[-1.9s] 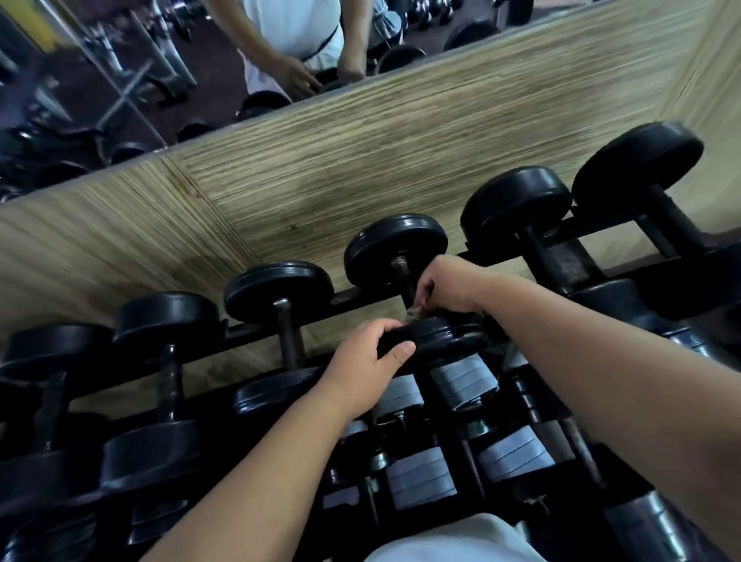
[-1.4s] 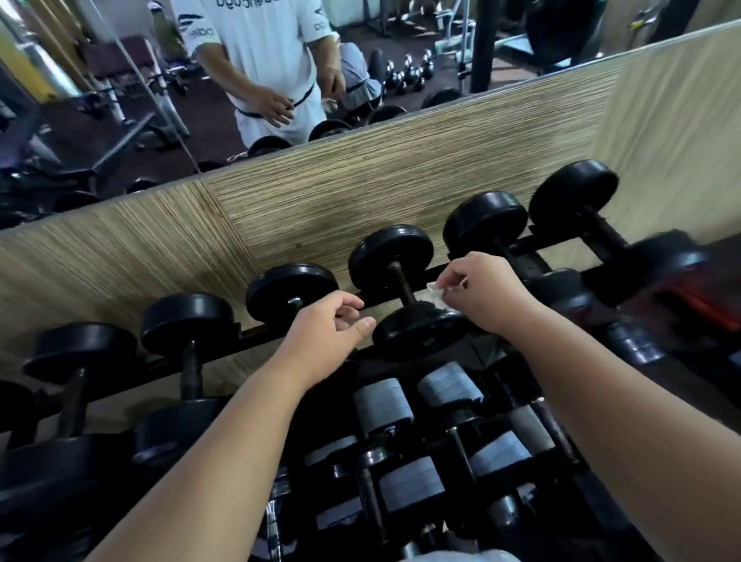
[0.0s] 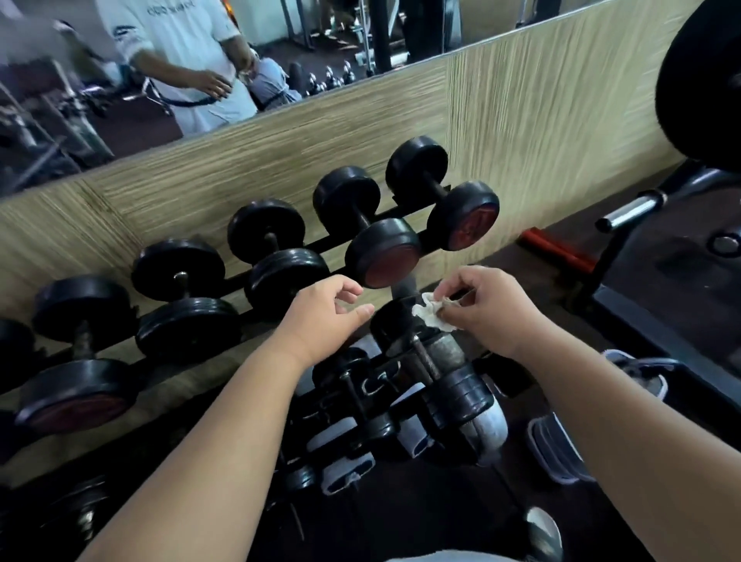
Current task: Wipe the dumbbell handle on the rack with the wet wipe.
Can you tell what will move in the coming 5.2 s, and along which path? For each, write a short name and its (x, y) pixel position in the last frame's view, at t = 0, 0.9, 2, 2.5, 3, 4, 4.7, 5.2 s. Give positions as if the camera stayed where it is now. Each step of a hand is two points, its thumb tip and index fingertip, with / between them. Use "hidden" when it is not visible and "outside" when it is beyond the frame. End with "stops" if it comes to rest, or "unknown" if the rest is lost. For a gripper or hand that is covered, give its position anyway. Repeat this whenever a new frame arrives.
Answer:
crumpled white wet wipe: (432, 312) (445, 238) (361, 219) (361, 231) (360, 232) (356, 216) stops
left hand: (371, 307)/(363, 295) (388, 233)/(371, 229) (380, 230)/(370, 230) stops
right hand: (439, 307)/(440, 303) (444, 235)/(447, 226) (363, 216)/(365, 216) (363, 228)/(363, 229) (371, 228)/(364, 231) (359, 212)/(357, 212) (365, 218)/(364, 219) (365, 215)/(364, 215)

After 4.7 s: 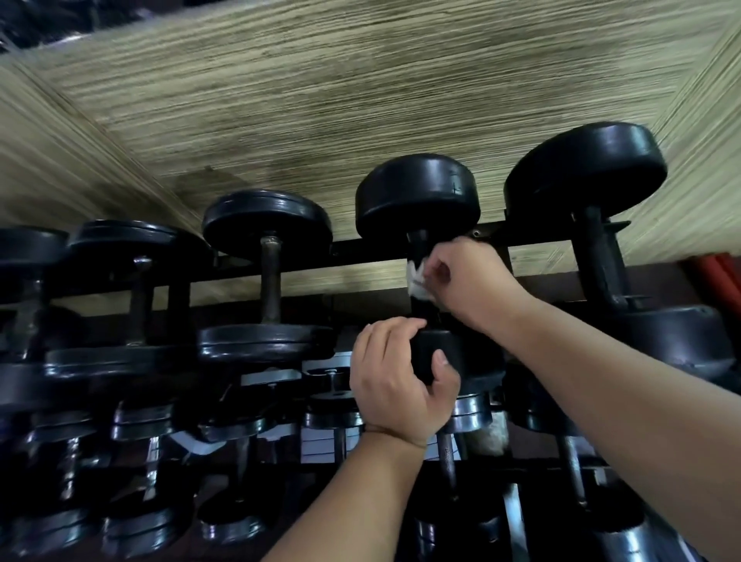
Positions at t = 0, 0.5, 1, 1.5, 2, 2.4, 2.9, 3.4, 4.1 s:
crumpled white wet wipe: (418, 280) (420, 274) (545, 282) (656, 265) (590, 221) (600, 279) (597, 290) (612, 280) (620, 270)
left hand: (434, 345)/(421, 324) (434, 346)/(422, 325) (431, 329)/(435, 325) (672, 328)/(629, 321) (639, 327)/(603, 313) (639, 329)/(606, 312) (635, 328)/(602, 312) (635, 328)/(606, 312) (645, 322)/(604, 313)
right hand: (428, 276)/(425, 279) (430, 270)/(427, 269) (562, 282)/(557, 280) (673, 270)/(679, 265) (596, 220)/(599, 215) (609, 270)/(613, 269) (612, 297)/(615, 293) (623, 281)/(625, 273) (614, 265)/(622, 254)

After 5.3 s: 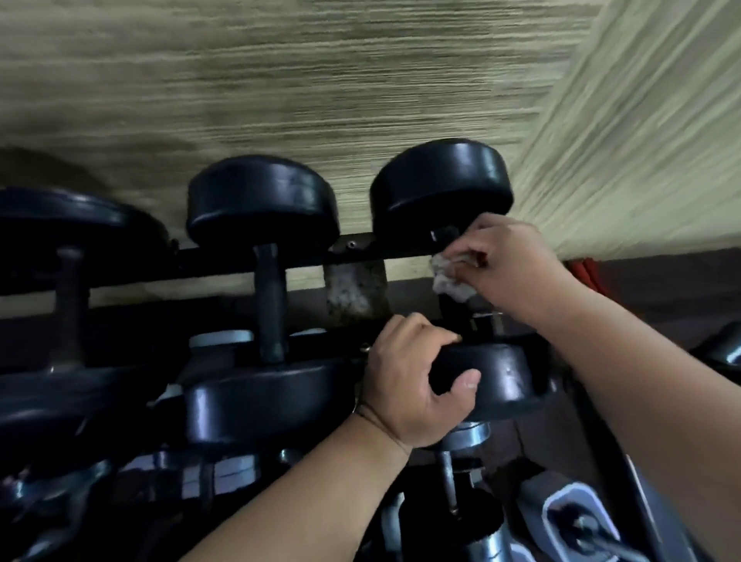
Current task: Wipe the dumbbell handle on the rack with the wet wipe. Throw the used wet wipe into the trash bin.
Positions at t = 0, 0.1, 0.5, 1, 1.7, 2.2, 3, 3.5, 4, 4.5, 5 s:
crumpled white wet wipe: (450, 277) (449, 259) (437, 279) (435, 271) (459, 318) (452, 309) (547, 470) outside outside hidden hidden
left hand: (466, 359)/(450, 337) (466, 361)/(449, 337) (462, 354)/(445, 334) (462, 357)/(446, 334) (464, 357)/(448, 337) (463, 356)/(439, 349) (396, 495)/(386, 408) outside/(612, 525) outside unknown
right hand: (453, 265)/(447, 258) (453, 249)/(445, 240) (437, 274)/(431, 269) (435, 258)/(435, 255) (467, 319)/(469, 312) (463, 293)/(462, 296) (568, 443)/(570, 451) outside outside unknown

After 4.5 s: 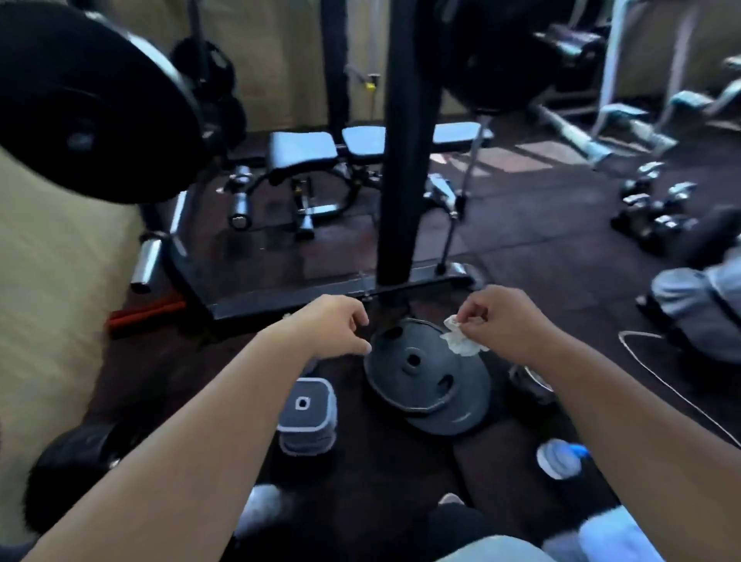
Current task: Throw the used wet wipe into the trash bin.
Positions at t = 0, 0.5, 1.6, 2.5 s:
crumpled white wet wipe: (461, 337) (657, 360) (665, 336) (580, 354)
left hand: (370, 348)/(366, 327) (579, 332)/(576, 315) (616, 308)/(615, 303) (556, 340)/(559, 335)
right hand: (468, 325)/(463, 326) (664, 350)/(661, 351) (680, 340)/(673, 336) (590, 357)/(584, 355)

